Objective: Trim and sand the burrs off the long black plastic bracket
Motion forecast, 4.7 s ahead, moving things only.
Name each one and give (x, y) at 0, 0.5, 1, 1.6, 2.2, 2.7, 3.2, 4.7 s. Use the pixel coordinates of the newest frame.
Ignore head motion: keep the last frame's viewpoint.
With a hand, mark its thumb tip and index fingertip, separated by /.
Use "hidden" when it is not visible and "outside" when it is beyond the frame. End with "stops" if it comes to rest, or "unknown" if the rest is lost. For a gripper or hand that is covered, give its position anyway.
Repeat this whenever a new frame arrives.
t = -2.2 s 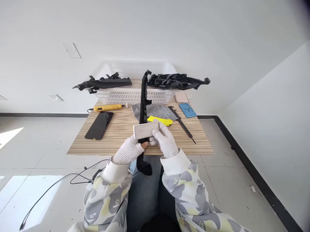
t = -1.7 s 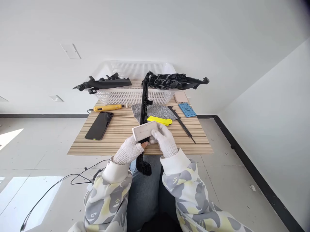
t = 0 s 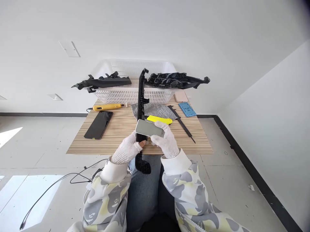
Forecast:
grey and white sanding block: (150, 129) (155, 124) (156, 122) (164, 118) (149, 127) (150, 126) (152, 122) (157, 120)
right hand: (150, 135)/(155, 125) (154, 128)/(157, 124) (155, 125)/(160, 129) (164, 122)/(165, 122) (151, 130)/(155, 132) (157, 127)/(160, 127) (155, 127)/(158, 125) (157, 128)/(160, 123)

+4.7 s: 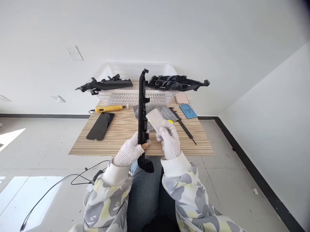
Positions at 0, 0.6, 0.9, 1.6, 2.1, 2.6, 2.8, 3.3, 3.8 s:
long black plastic bracket: (142, 119) (142, 119) (142, 119) (140, 118) (140, 118) (135, 116) (134, 115) (138, 112) (140, 113)
grey and white sanding block: (158, 122) (149, 130) (159, 124) (153, 130) (162, 133) (151, 130) (147, 129) (144, 132) (147, 130)
left hand: (147, 142)/(145, 133) (146, 140)/(146, 136) (146, 140)/(146, 137) (146, 139)/(145, 131) (146, 142)/(144, 141) (145, 139)/(144, 135) (144, 138)/(143, 130) (145, 141)/(143, 132) (144, 141)/(144, 136)
right hand: (158, 129)/(160, 125) (156, 127)/(159, 133) (159, 126)/(161, 131) (150, 136)/(160, 127) (156, 131)/(160, 128) (149, 137)/(150, 127) (144, 148)/(145, 137) (147, 139)/(144, 135) (153, 133)/(151, 129)

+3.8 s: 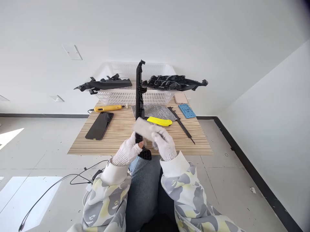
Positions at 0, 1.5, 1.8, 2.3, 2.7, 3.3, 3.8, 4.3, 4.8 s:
grey and white sanding block: (146, 130) (143, 132) (143, 135) (150, 127) (145, 135) (155, 123) (151, 124) (150, 122) (147, 125)

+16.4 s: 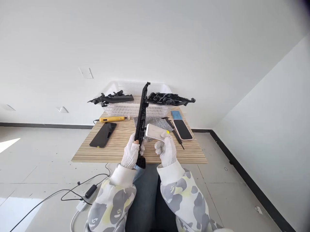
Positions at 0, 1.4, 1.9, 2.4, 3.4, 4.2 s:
grey and white sanding block: (156, 133) (145, 141) (145, 140) (143, 139) (142, 143) (141, 144)
right hand: (161, 138)/(160, 138) (146, 145)/(147, 141) (147, 143)/(147, 138) (145, 145)/(145, 141) (145, 147)/(146, 143) (144, 148)/(144, 144)

